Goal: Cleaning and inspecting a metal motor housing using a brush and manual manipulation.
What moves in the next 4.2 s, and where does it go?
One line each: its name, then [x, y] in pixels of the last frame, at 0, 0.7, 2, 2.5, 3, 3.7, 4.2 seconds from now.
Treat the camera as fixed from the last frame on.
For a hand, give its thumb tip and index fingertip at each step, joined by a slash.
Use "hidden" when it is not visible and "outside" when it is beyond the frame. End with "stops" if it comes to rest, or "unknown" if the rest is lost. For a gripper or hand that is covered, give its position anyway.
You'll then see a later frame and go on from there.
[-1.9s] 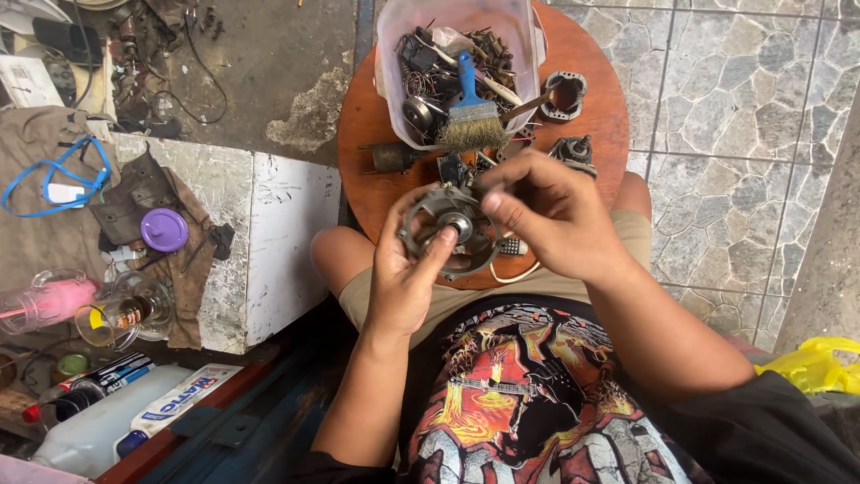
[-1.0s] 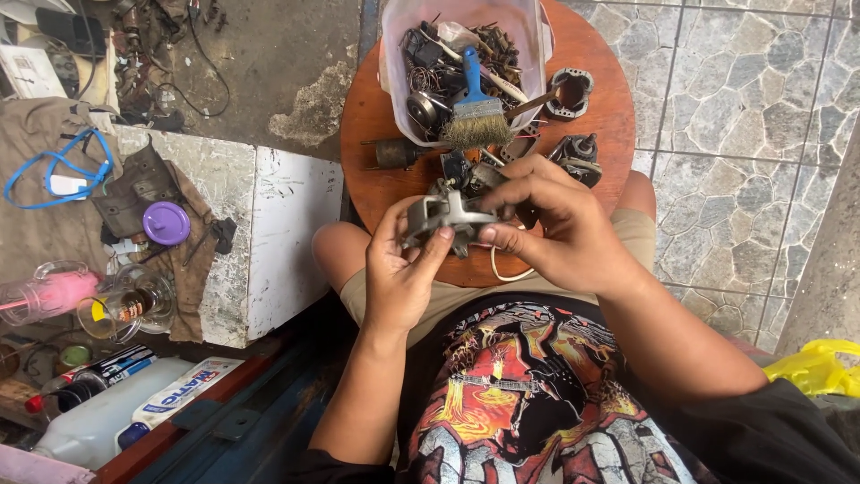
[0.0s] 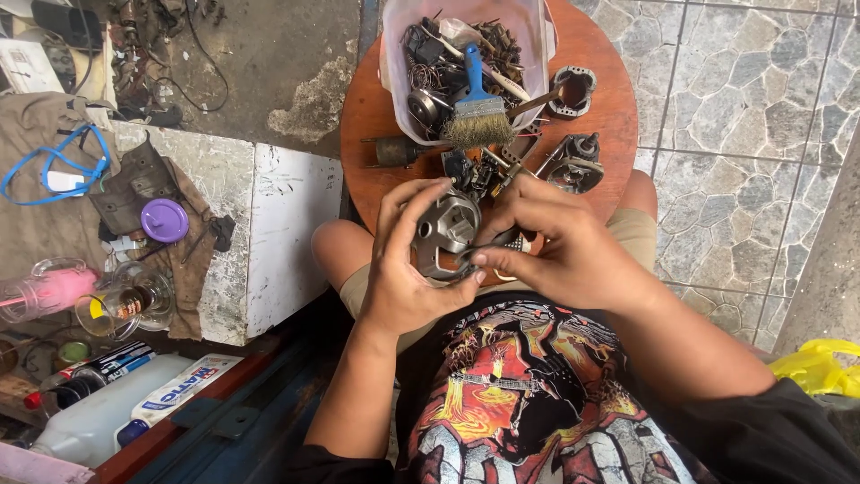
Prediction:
round metal motor housing: [447, 235] [471, 231] [439, 228] [436, 226] [437, 227] [436, 230] [441, 240]
left hand: [483, 277]/[443, 184] [498, 269]/[460, 193] [471, 243]/[449, 191] [472, 248]/[446, 187] [469, 246]/[445, 181] [467, 254]/[443, 191] [472, 258]/[442, 198]
right hand: [467, 259]/[473, 240] [469, 236]/[468, 176] [469, 253]/[453, 209] [459, 259]/[444, 220] [461, 270]/[444, 231] [470, 270]/[454, 223] [466, 274]/[453, 218]

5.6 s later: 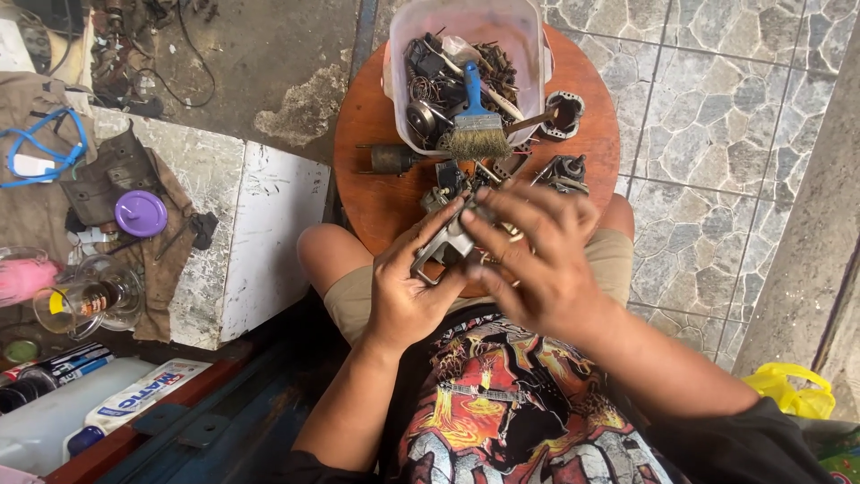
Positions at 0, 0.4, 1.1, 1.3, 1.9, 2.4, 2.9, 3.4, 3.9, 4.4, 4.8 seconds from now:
left hand: [477, 260]/[455, 205] [477, 260]/[456, 205] [470, 254]/[455, 201] [469, 254]/[451, 202] [467, 254]/[456, 206] [455, 248]/[450, 206] [477, 271]/[450, 208] [473, 262]/[448, 209] [467, 255]/[446, 206] stops
right hand: [466, 271]/[469, 218] [465, 274]/[466, 226] [464, 283]/[458, 227] [458, 299]/[446, 243] [469, 292]/[460, 236] [458, 302]/[450, 254] [457, 281]/[458, 229] [460, 295]/[450, 253] [458, 297]/[453, 256] [474, 278]/[466, 239] [466, 279]/[470, 238]

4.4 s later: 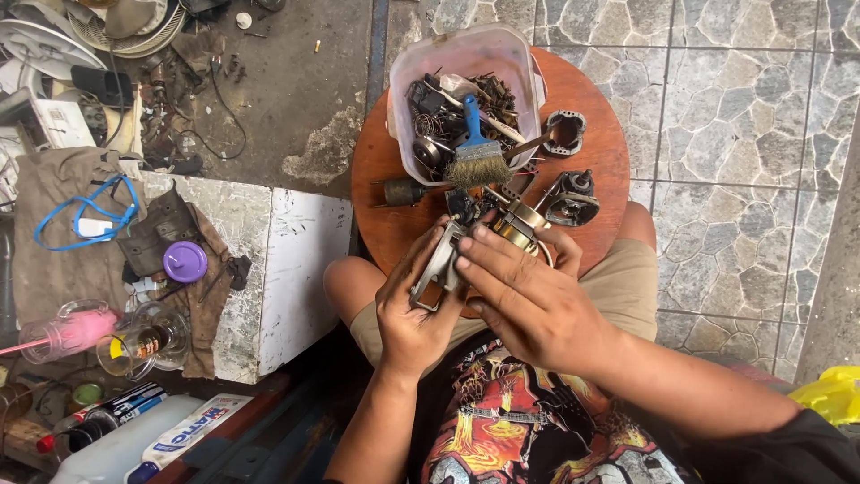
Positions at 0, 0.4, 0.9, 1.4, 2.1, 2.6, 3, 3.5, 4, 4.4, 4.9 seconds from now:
small piece of sandpaper: [476, 227] [473, 228] [485, 225] [464, 231] [478, 228] [489, 225] [492, 219] [478, 217] hidden hidden hidden
left hand: [467, 275]/[441, 234] [468, 279]/[440, 232] [467, 280]/[441, 236] [476, 286]/[443, 238] [474, 288]/[449, 238] [459, 275]/[446, 237] [465, 277]/[443, 236] [464, 279]/[442, 235] [482, 297]/[458, 241] [482, 287]/[457, 235] [479, 283]/[456, 235]
right hand: [474, 302]/[462, 267] [469, 303]/[466, 265] [461, 322]/[448, 282] [454, 317]/[446, 277] [460, 302]/[457, 260] [467, 316]/[458, 273] [472, 306]/[463, 267] [465, 321]/[452, 285] [473, 305]/[461, 260] [475, 298]/[465, 257] [467, 297]/[463, 254]

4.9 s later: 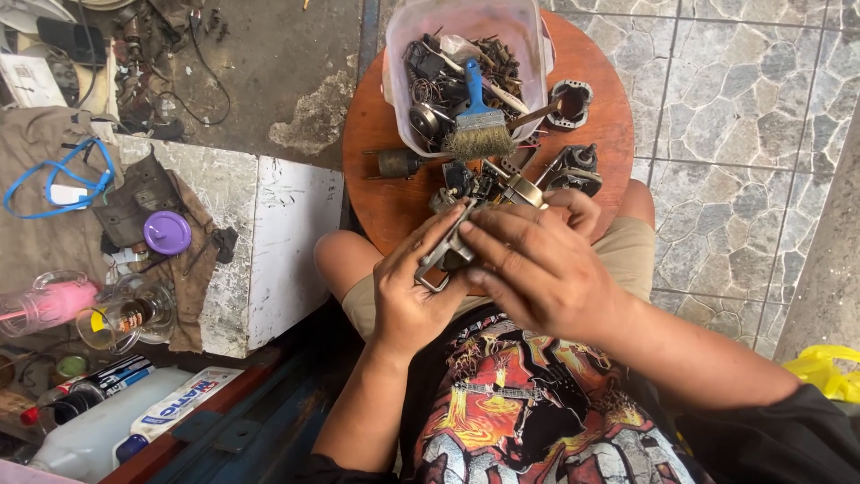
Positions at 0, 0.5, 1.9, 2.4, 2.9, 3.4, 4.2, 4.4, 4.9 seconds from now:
left hand: [481, 262]/[459, 211] [476, 268]/[451, 212] [466, 258]/[445, 210] [465, 258]/[446, 211] [473, 264]/[449, 213] [472, 265]/[448, 216] [484, 274]/[458, 223] [480, 274]/[460, 219] [457, 256]/[465, 220]
right hand: [470, 278]/[466, 231] [462, 295]/[455, 251] [456, 298]/[447, 254] [470, 299]/[453, 258] [473, 295]/[461, 258] [470, 284]/[460, 245] [470, 289]/[460, 242] [461, 302]/[452, 258] [449, 311]/[440, 275]

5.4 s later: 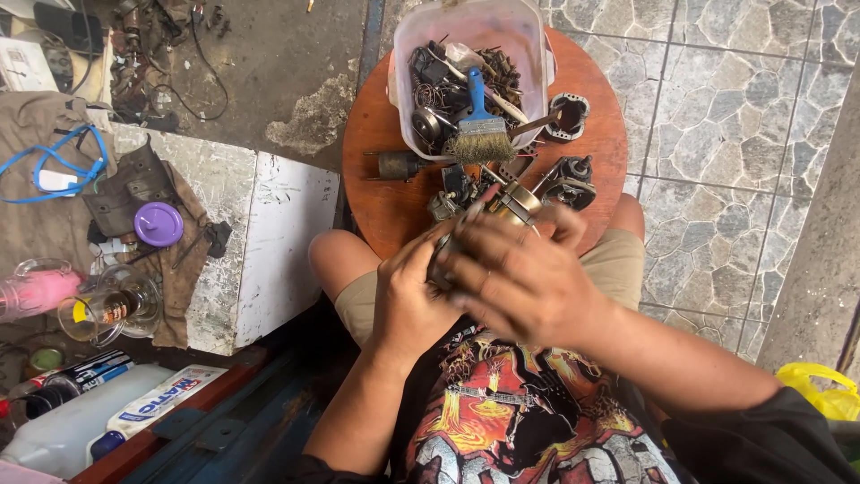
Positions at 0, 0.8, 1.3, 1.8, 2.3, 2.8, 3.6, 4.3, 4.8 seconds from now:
round metal motor housing: [442, 261] [446, 249] [444, 244] [435, 245] [449, 258] [439, 261] [443, 271] [445, 263] [435, 230]
small piece of sandpaper: [477, 210] [484, 223] [545, 186] [513, 209] [479, 234] [500, 215] [467, 253] [478, 240] [534, 195]
left hand: [455, 260]/[461, 219] [474, 270]/[455, 218] [433, 253]/[423, 197] [463, 265]/[431, 216] [485, 273]/[449, 232] [484, 272]/[452, 241] [485, 291]/[441, 246] [473, 284]/[431, 242] [394, 223]/[411, 182]
right hand: [451, 300]/[444, 261] [486, 255]/[482, 228] [539, 189]/[542, 178] [473, 273]/[459, 267] [492, 251]/[482, 234] [466, 312]/[446, 275] [483, 294]/[468, 245] [500, 260]/[475, 235] [530, 202]/[529, 189]

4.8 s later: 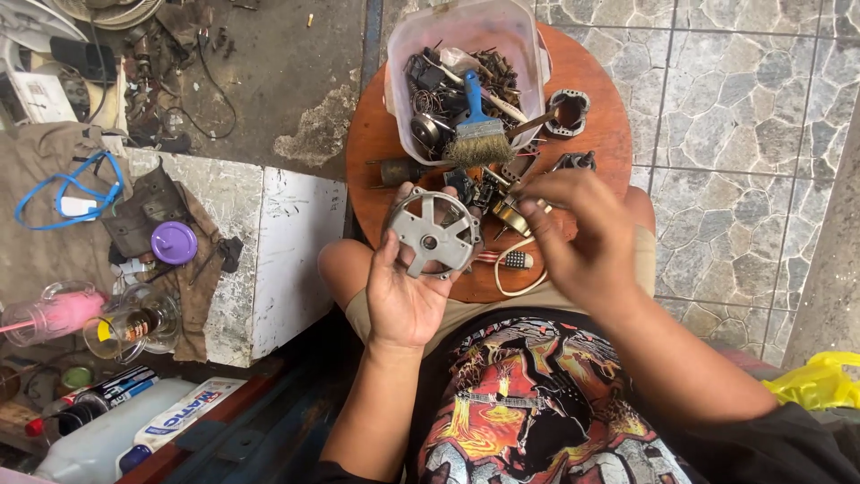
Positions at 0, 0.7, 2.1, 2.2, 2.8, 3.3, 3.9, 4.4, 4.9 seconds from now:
round metal motor housing: [433, 237] [425, 250] [468, 282] [469, 287] [460, 276] [459, 245] stops
small piece of sandpaper: [527, 198] [526, 229] [486, 291] [473, 293] [463, 274] [463, 253] [464, 227] hidden hidden
left hand: [391, 232]/[407, 191] [399, 240]/[396, 220] [425, 269]/[456, 241] [429, 274]/[459, 237] [401, 255]/[457, 219] [402, 208]/[460, 189] [410, 220]/[460, 195] [408, 244]/[430, 194] [410, 249]/[423, 214]
right hand: [524, 205]/[521, 192] [534, 213]/[527, 204] [484, 285]/[484, 280] [474, 291]/[467, 283] [477, 279]/[458, 267] [472, 276]/[449, 274] [479, 250]/[466, 235] [474, 249]/[460, 238] [484, 244]/[475, 238]

